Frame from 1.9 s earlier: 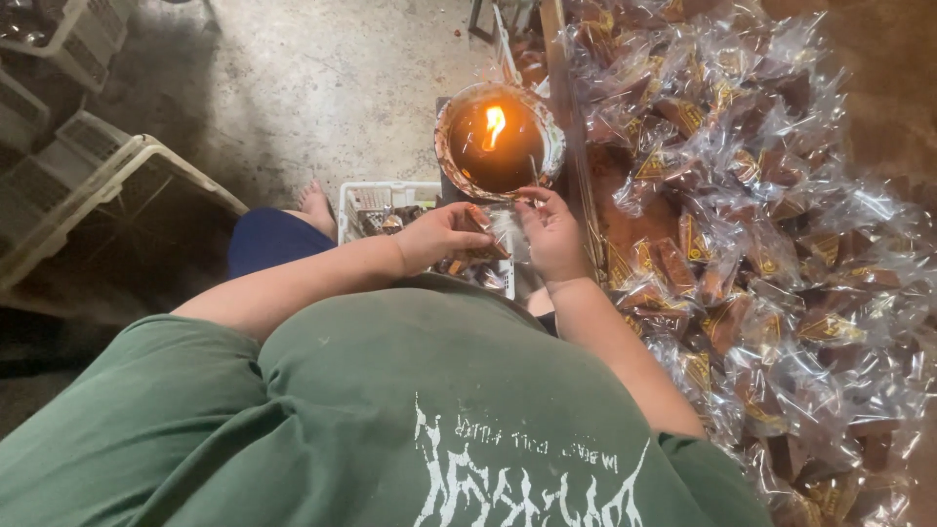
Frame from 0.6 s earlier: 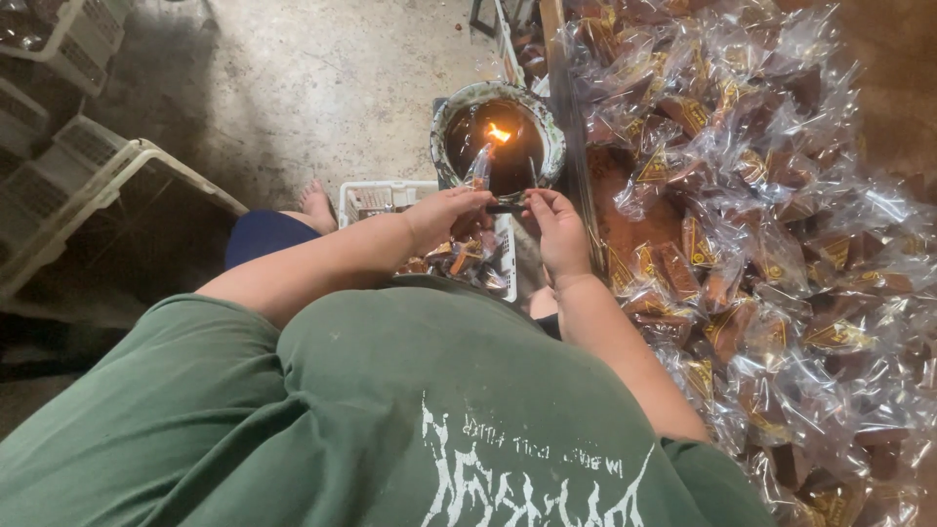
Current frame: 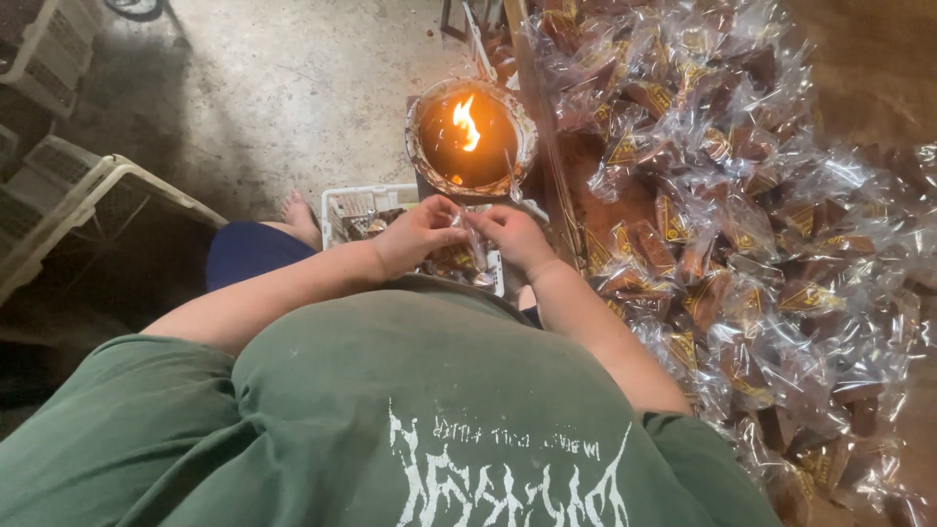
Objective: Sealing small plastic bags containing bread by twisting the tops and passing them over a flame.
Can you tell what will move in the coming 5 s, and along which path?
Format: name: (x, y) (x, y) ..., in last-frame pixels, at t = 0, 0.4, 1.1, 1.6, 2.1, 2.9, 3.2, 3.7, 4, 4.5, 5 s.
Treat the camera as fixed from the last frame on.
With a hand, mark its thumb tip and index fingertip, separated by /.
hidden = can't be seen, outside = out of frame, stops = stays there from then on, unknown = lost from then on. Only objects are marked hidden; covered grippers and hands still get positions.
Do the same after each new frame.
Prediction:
clear bag of bread with yellow label: hidden (615, 166) (447, 251) (456, 234) (455, 231) (439, 228) (440, 244) (459, 234) (457, 214) (458, 191) (475, 213)
left hand: (469, 235)/(462, 213) (453, 236)/(437, 216) (445, 215)/(456, 229) (431, 189)/(434, 182) (444, 212)/(449, 203) (436, 202)/(448, 203) (429, 210)/(452, 209) (455, 222)/(449, 220) (443, 204)/(437, 189) (469, 214)/(465, 217) (480, 242)/(481, 239)
right hand: (464, 217)/(472, 232) (585, 185)/(604, 179) (464, 265)/(460, 246) (480, 222)/(471, 217) (483, 204)/(486, 204) (458, 226)/(451, 229) (451, 239)/(445, 242) (495, 202)/(494, 173) (484, 208)/(484, 215) (529, 179)/(524, 178) (483, 206)/(482, 201)

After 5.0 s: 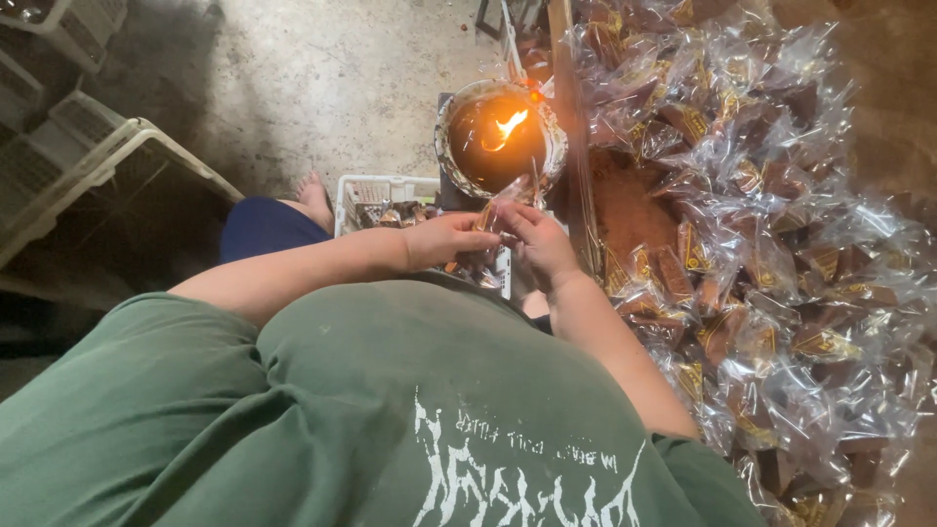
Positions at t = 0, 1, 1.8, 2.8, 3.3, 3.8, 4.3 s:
clear bag of bread with yellow label: hidden (764, 248) (639, 187) (483, 229) (489, 227) (482, 168) (481, 197)
left hand: (499, 242)/(500, 239) (449, 218)/(433, 205) (470, 232)/(468, 184) (476, 243)/(479, 221) (505, 261)/(492, 247) (484, 180)/(490, 197) (469, 194)/(461, 178)
right hand: (507, 206)/(506, 201) (732, 264)/(782, 241) (659, 163)/(626, 156) (498, 207)/(499, 226) (488, 212)/(487, 211) (532, 189)/(529, 179) (501, 194)/(496, 206)

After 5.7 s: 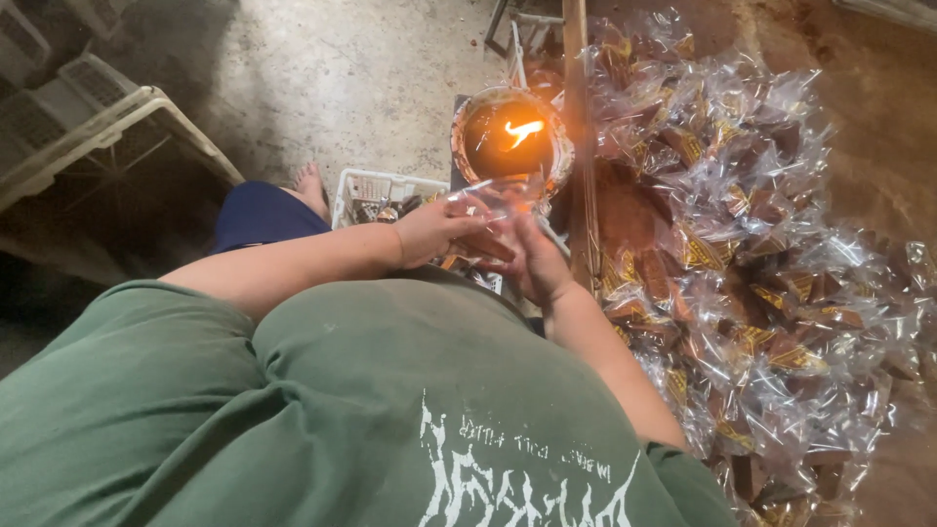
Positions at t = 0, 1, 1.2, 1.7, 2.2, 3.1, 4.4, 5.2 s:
clear bag of bread with yellow label: (495, 212) (486, 230) (480, 239) (493, 233) (500, 232) (489, 218) hidden hidden
left hand: (492, 223)/(494, 218) (479, 212)/(477, 209) (482, 223)/(478, 220) (492, 254)/(491, 229) (493, 268)/(492, 252) (488, 222)/(483, 194) (464, 231)/(463, 223) (482, 213)/(480, 192)
right hand: (508, 200)/(492, 185) (535, 202)/(550, 176) (522, 214)/(532, 186) (509, 211)/(514, 227) (548, 197)/(536, 190) (505, 210)/(507, 237) (599, 195)/(609, 196) (545, 201)/(553, 189)

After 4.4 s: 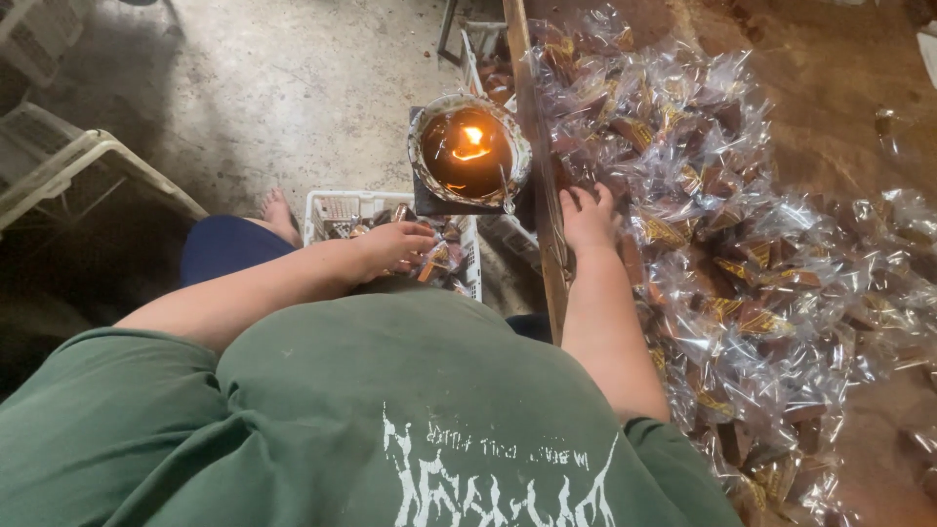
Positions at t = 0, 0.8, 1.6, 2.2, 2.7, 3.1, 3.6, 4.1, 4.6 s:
clear bag of bread with yellow label: hidden (457, 215) (445, 227) (464, 210) (473, 205) (458, 248) hidden hidden hidden
clear bag of bread with yellow label: hidden hidden hidden hidden hidden hidden (643, 226) (466, 209) (417, 196)
clear bag of bread with yellow label: hidden hidden hidden hidden hidden hidden hidden (494, 260) (521, 252)
left hand: (434, 241)/(433, 233) (448, 222)/(444, 201) (440, 215)/(441, 192) (470, 231)/(457, 230) (473, 207)/(472, 231) (454, 226)/(453, 226) (435, 229)/(423, 212) (458, 224)/(464, 185) (423, 206)/(414, 200)
right hand: (561, 191)/(571, 190) (507, 203)/(514, 191) (475, 213)/(481, 226) (522, 183)/(516, 182) (491, 196)/(484, 198) (457, 216)/(465, 236) (612, 225)/(613, 230) (503, 203)/(497, 210) (513, 211)/(500, 195)

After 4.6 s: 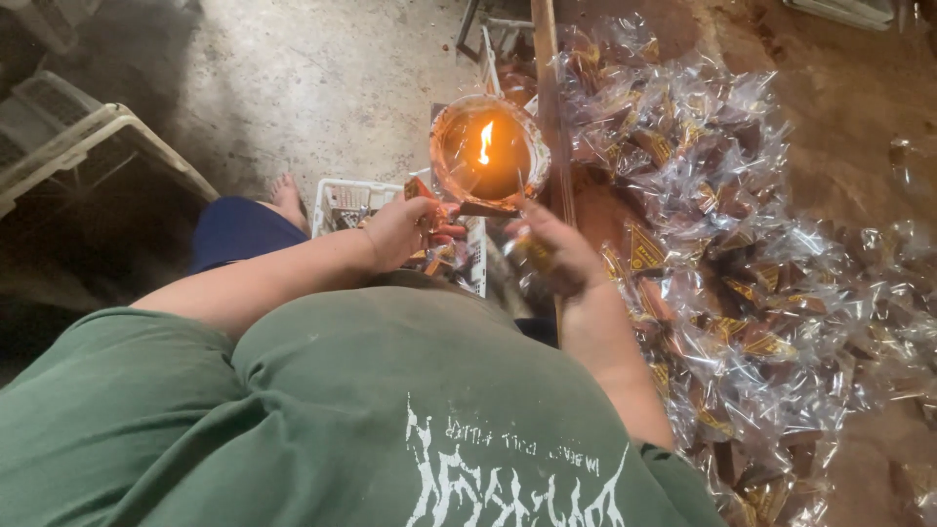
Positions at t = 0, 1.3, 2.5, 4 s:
clear bag of bread with yellow label: (435, 193) (462, 203) (471, 229) (459, 255)
clear bag of bread with yellow label: (536, 258) (609, 269) (609, 269) hidden
left hand: (441, 203)/(431, 196) (455, 221)/(445, 191) (478, 269)/(474, 235) (473, 235)/(472, 234)
right hand: (532, 217)/(519, 198) (469, 232)/(475, 203) (528, 196)/(520, 201) (523, 202)/(520, 214)

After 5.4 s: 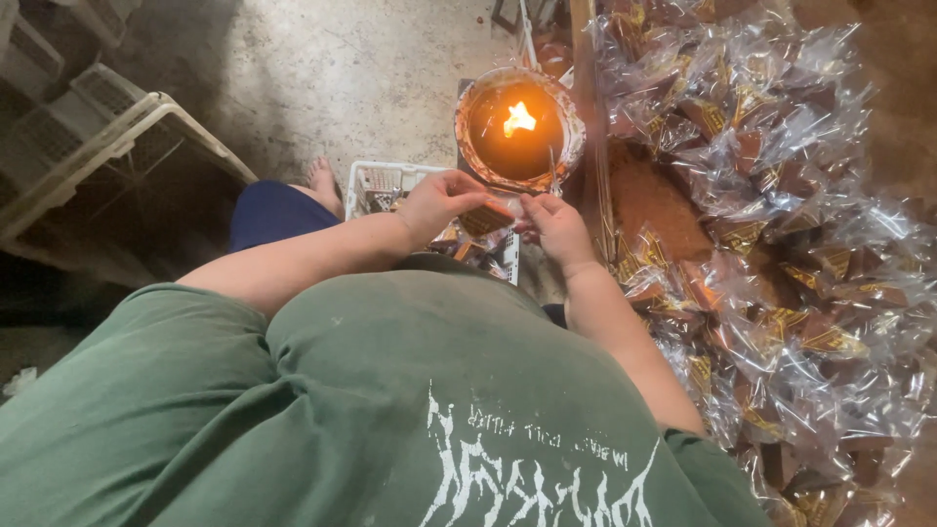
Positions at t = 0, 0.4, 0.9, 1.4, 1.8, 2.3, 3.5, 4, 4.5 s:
clear bag of bread with yellow label: (488, 218) (496, 180) (509, 205) (479, 243) hidden hidden hidden hidden hidden
clear bag of bread with yellow label: (644, 255) (644, 255) (644, 255) (644, 255) (645, 257) (681, 169) (500, 219) (502, 222) (499, 161)
left hand: (489, 200)/(484, 188) (511, 207)/(506, 200) (515, 234)/(506, 230) (492, 221)/(483, 218) (486, 212)/(485, 204) (485, 209)/(486, 202) (489, 207)/(487, 206) (500, 260)/(511, 203) (506, 168)/(515, 186)
right hand: (522, 196)/(524, 211) (576, 174)/(570, 185) (518, 191)/(518, 189) (529, 203)/(538, 213) (642, 287)/(662, 243) (657, 163)/(673, 168) (520, 207)/(567, 151) (506, 202)/(510, 218) (550, 181)/(546, 174)

